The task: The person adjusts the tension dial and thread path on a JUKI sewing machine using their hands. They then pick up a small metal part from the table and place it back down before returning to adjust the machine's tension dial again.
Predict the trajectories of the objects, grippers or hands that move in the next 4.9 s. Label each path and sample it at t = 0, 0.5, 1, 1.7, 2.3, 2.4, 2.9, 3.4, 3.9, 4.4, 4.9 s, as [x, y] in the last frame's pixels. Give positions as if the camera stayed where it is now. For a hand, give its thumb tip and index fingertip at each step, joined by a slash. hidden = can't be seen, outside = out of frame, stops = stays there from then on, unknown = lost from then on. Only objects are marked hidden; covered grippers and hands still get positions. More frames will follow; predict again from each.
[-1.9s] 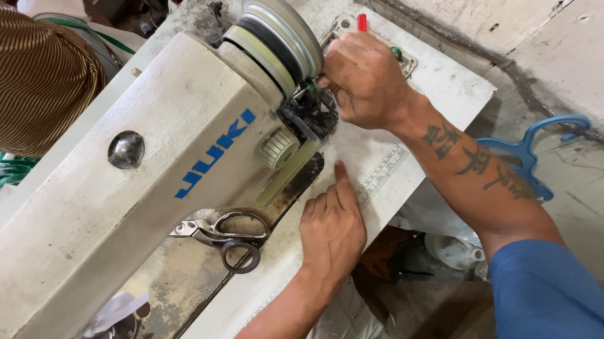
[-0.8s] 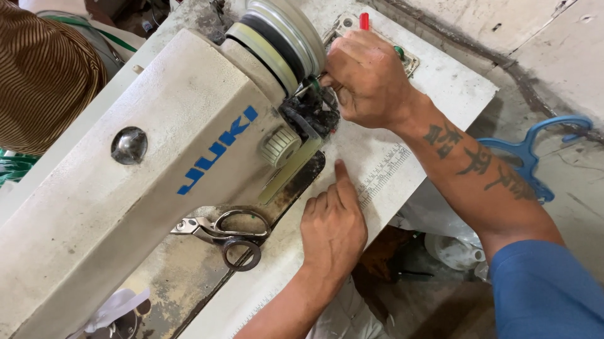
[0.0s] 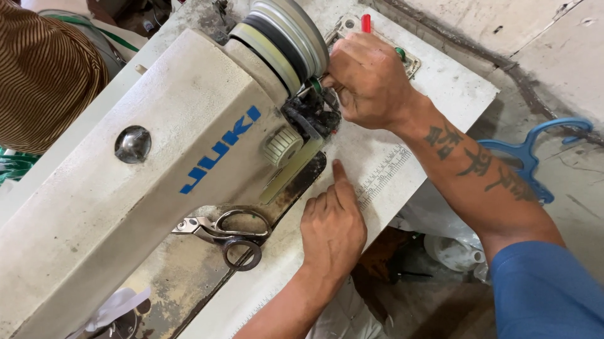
left hand: [336, 195]/[334, 161] [336, 195]/[335, 161] [338, 194]/[335, 160] [338, 196]/[337, 161] [337, 197]/[336, 160] [338, 195]/[335, 160] [337, 196]/[336, 161] [341, 195]/[339, 161] [342, 188]/[334, 159] [348, 191]/[337, 158] [347, 190]/[337, 158]

